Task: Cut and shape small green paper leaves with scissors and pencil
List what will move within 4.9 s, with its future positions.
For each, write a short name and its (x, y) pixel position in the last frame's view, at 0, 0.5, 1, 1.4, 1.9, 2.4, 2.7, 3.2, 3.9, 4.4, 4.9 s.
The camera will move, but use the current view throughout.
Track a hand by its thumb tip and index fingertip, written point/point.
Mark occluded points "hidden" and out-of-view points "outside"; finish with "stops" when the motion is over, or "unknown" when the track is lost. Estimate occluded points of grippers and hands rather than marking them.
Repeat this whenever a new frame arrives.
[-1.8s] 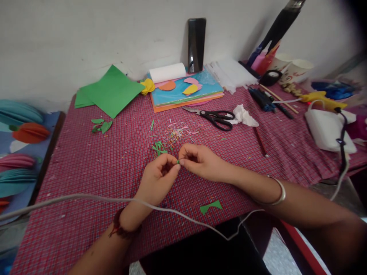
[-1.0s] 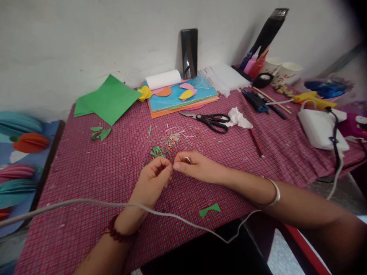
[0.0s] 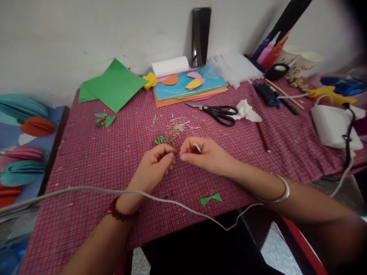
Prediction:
small green paper leaf: (178, 155) (181, 154) (178, 153) (184, 153) (191, 153) hidden hidden hidden (174, 150) (177, 152) (175, 154)
thin white paper strip: (197, 147) (197, 145) (195, 145) (190, 147) (198, 153) (196, 158) (194, 161) (191, 159) hidden hidden hidden
left hand: (176, 155)/(177, 157) (185, 157)/(185, 164) (181, 155)/(179, 163) (182, 159)/(182, 166) (181, 159)/(183, 154) (183, 159)/(188, 158) (179, 158)/(184, 160) (179, 155)/(183, 157) (175, 151)/(177, 153) (171, 152)/(169, 156) (173, 153)/(172, 157)
right hand: (181, 159)/(184, 160) (180, 153)/(182, 156) (178, 151)/(183, 154) (179, 148)/(186, 157) (183, 139)/(178, 149) (179, 143)/(177, 154) (178, 143)/(178, 157) (176, 145)/(175, 157) (172, 152)/(180, 156) (186, 152)/(184, 152) (177, 150)/(184, 151)

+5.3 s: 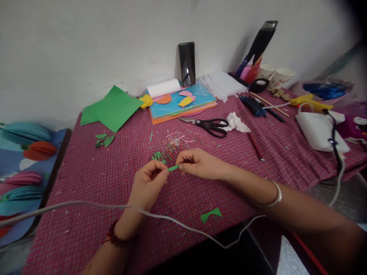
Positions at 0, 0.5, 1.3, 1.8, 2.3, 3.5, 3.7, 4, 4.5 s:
small green paper leaf: (173, 168) (167, 167) (158, 159) hidden hidden hidden hidden hidden hidden
large green paper sheet: (115, 108) (115, 108) (115, 108) (115, 108) (115, 108) (107, 74) (195, 188) (196, 206) (180, 147)
left hand: (168, 170)/(167, 174) (164, 167)/(163, 171) (154, 161)/(153, 164) (82, 128)/(84, 129) unknown
right hand: (180, 168)/(180, 170) (183, 160)/(182, 163) (183, 153)/(181, 155) (185, 147)/(184, 149) (184, 149)/(182, 150) (192, 129)/(179, 141) (226, 113)/(190, 140) (247, 163)/(234, 178) (206, 147)/(201, 134)

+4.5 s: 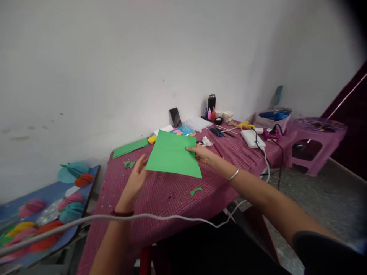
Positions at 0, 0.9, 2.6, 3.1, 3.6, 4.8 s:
large green paper sheet: (174, 154) (161, 168) (122, 160) (128, 161) (138, 164) (142, 163)
left hand: (150, 167)/(150, 156) (151, 170)/(151, 169) (116, 174)/(121, 173) (119, 173)/(124, 171) (126, 170)/(131, 170) (126, 170)/(131, 169)
right hand: (185, 150)/(184, 147) (174, 165)/(173, 163) (181, 153)/(181, 152) unknown

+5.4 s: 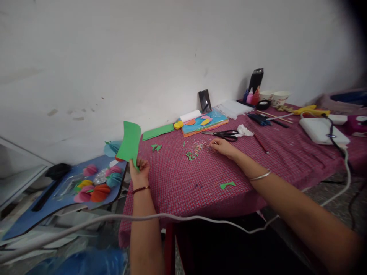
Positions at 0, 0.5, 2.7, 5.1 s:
large green paper sheet: (130, 143) hidden (158, 128) (158, 128)

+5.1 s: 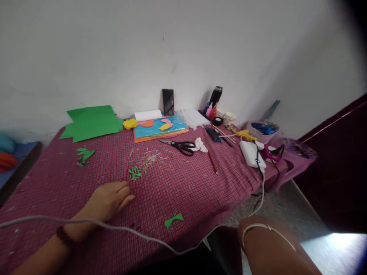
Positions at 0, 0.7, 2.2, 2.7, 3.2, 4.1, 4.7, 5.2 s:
left hand: (134, 196)/(125, 201) (122, 192)/(118, 200) unknown

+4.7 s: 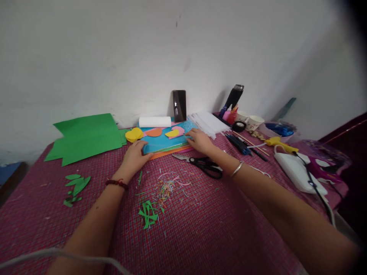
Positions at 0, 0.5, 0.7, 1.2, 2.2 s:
stack of colored paper: (166, 141) (169, 139) (169, 140) (173, 138) (181, 135)
left hand: (152, 153)/(149, 144) (149, 147)/(150, 148) stops
right hand: (188, 140)/(184, 136) (177, 152)/(172, 151) (178, 151)/(172, 149) (180, 150)/(175, 150) (181, 150)/(178, 149)

